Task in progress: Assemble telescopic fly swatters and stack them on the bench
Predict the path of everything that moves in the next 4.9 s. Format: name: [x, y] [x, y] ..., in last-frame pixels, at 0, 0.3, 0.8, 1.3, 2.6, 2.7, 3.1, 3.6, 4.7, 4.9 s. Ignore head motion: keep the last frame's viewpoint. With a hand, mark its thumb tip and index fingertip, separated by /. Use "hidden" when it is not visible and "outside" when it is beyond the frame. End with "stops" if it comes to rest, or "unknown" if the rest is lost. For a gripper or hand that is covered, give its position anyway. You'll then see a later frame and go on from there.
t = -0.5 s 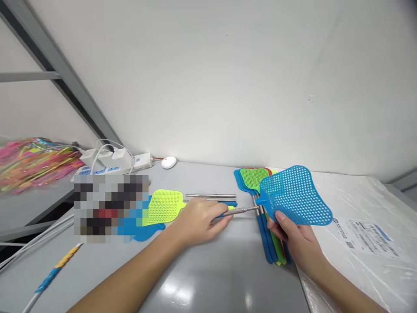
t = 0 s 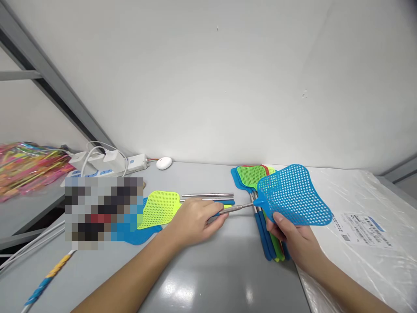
blue mesh swatter head: [293, 197] [297, 195] [304, 197] [299, 199] [352, 197] [361, 203] [408, 238] outside outside outside
telescopic metal handle with blue grip: [220, 213] [224, 216] [235, 221] [239, 222] [241, 207] [249, 211] [256, 221] [258, 213] [258, 209] [296, 229]
left hand: [223, 214]/[220, 215] [228, 220]/[224, 219] [237, 225]/[227, 230] [242, 228]/[231, 232] [228, 213]/[219, 216] [231, 216]/[224, 218] [242, 224]/[229, 226] [238, 224]/[221, 218] [230, 213]/[213, 216] [250, 229]/[230, 229]
right hand: [274, 211]/[271, 231] [275, 210]/[276, 233] [282, 207]/[273, 220] [272, 207]/[275, 231] [295, 193]/[303, 210] [286, 197]/[293, 215] [265, 209]/[279, 236] [281, 204]/[293, 231] [286, 199]/[298, 223] [269, 215]/[285, 239]

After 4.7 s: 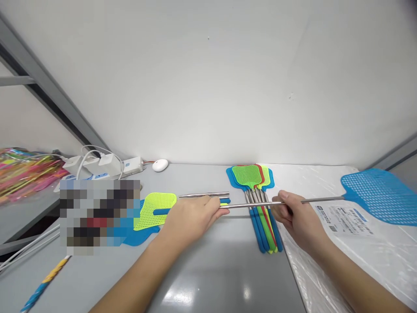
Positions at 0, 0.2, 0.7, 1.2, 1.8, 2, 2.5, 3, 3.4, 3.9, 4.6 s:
blue mesh swatter head: [384, 197] [410, 210] hidden hidden hidden hidden hidden outside outside [389, 175] outside
telescopic metal handle with blue grip: [251, 205] [285, 222] [271, 213] [273, 197] [271, 209] [271, 203] [267, 213] [260, 203] [234, 201] [250, 186] [268, 194]
left hand: [225, 211]/[209, 215] [244, 224]/[225, 225] [229, 216]/[208, 216] [199, 198]/[181, 204] [212, 205]/[197, 203] [180, 191]/[170, 194] [224, 207]/[211, 214] [190, 188]/[182, 202] [161, 182]/[163, 193] [153, 177]/[153, 190] [169, 179]/[172, 187]
right hand: [276, 194]/[289, 216] [261, 210]/[277, 232] [274, 202]/[293, 223] [298, 184]/[316, 206] [277, 194]/[295, 218] [290, 190]/[307, 215] [273, 199]/[289, 222] [277, 194]/[295, 218] [278, 192]/[295, 217] [314, 174]/[316, 199] [320, 176]/[323, 199]

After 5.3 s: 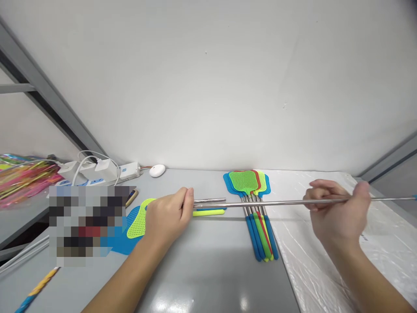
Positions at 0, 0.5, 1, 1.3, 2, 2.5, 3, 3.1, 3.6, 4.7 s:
blue mesh swatter head: [405, 209] [401, 218] [359, 209] [366, 216] [326, 179] [293, 191] [302, 185] [305, 183] [304, 184] [345, 206]
telescopic metal handle with blue grip: [264, 203] [237, 212] [219, 202] [228, 209] [203, 194] [205, 203] [210, 195] [210, 193] [210, 196] [229, 204]
left hand: [190, 195]/[182, 211] [181, 194]/[173, 211] [166, 186]/[160, 200] [181, 193]/[173, 208] [164, 185]/[162, 201] [192, 197]/[185, 213] [172, 185]/[166, 204] [172, 185]/[168, 205] [173, 187]/[166, 207] [183, 193]/[170, 210]
right hand: [347, 182]/[312, 189] [305, 196]/[281, 204] [320, 189]/[285, 188] [314, 196]/[278, 199] [328, 183]/[318, 191] [285, 199]/[283, 216] [299, 186]/[297, 197] [299, 186]/[298, 198] [297, 186]/[292, 199] [323, 193]/[290, 190]

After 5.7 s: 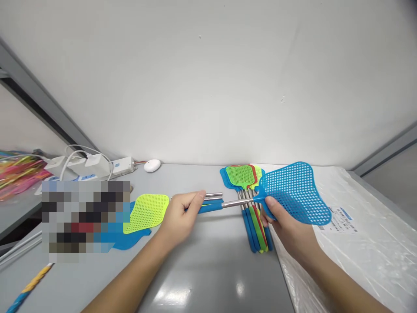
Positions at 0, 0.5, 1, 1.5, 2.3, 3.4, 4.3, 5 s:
blue mesh swatter head: [295, 193] [287, 179] [265, 165] [255, 170] [247, 176] stops
telescopic metal handle with blue grip: [220, 205] [233, 215] [267, 210] [265, 215] [259, 216] [259, 224] stops
telescopic metal rod: [212, 195] [212, 195] [212, 195] [212, 195] [212, 195] [212, 195] [212, 195] [189, 200]
left hand: [202, 194]/[187, 210] [226, 226]/[215, 232] [270, 222]/[260, 236] [266, 239]/[259, 228] [271, 259]/[259, 209] [246, 218]/[240, 201] [189, 222]/[187, 221] [185, 223]/[184, 224]
right hand: [267, 200]/[271, 216] [276, 187]/[284, 195] [262, 195]/[274, 210] [258, 193]/[269, 208] [255, 198]/[261, 212] [258, 203]/[272, 217] [192, 194]/[196, 199] [198, 196]/[199, 197]

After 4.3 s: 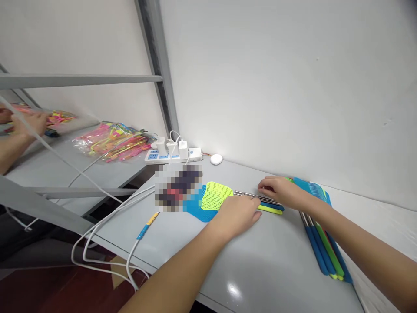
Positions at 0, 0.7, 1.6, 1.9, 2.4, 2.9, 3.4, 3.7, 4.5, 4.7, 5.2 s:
telescopic metal rod: [255, 195] [262, 193] [335, 208] [354, 212] [374, 228] [364, 226] [328, 228] [331, 232] [305, 221] [298, 221] [306, 231]
neon yellow handle grip: [269, 210] [268, 211] [260, 235] [282, 218] [299, 237] [297, 229] [298, 231] [298, 234] [280, 210] [275, 210] [283, 223]
left hand: [260, 213]/[254, 211] [254, 212]/[251, 213] [318, 230]/[304, 224] [302, 217]/[300, 214] [305, 242]/[317, 245] [313, 232]/[310, 239] [315, 233]/[313, 242] [317, 237]/[314, 241] [271, 178]/[284, 190] [264, 174]/[279, 188] [272, 184]/[297, 201]
right hand: [262, 189]/[262, 195] [263, 193]/[265, 193] [347, 198]/[340, 202] [373, 206]/[358, 207] [395, 230]/[381, 224] [383, 222]/[375, 219] [335, 225]/[329, 224] [346, 224]/[339, 226] [335, 225]/[329, 227] [324, 230]/[311, 223] [324, 237]/[312, 234]

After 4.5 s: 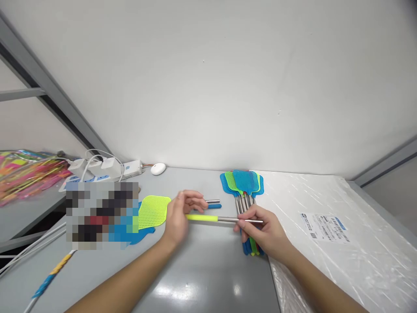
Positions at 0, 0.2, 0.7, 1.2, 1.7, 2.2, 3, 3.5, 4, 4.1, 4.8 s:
telescopic metal rod: [228, 220] [223, 221] [225, 230] [231, 227] [230, 225] [227, 229] [219, 233] [216, 227] [218, 227] [227, 227] [225, 229]
neon yellow handle grip: [202, 217] [199, 219] [204, 230] [218, 228] [221, 227] [204, 228] [174, 229] [175, 225] [176, 219] [174, 218] [172, 218]
left hand: [182, 192]/[202, 198] [175, 188]/[195, 198] [177, 200]/[207, 208] [223, 225]/[227, 227] [227, 230]/[220, 235] [226, 234]/[219, 232] [230, 242]/[211, 239] [225, 234]/[222, 227] [223, 232]/[220, 228] [223, 231]/[217, 227] [219, 228]/[214, 229]
right hand: [239, 221]/[239, 223] [238, 225]/[232, 220] [236, 233]/[230, 232] [242, 231]/[234, 225] [244, 224]/[243, 220] [239, 230]/[239, 228] [238, 238]/[235, 243] [237, 234]/[229, 230] [236, 232]/[234, 235] [236, 231]/[235, 233] [229, 233]/[226, 234]

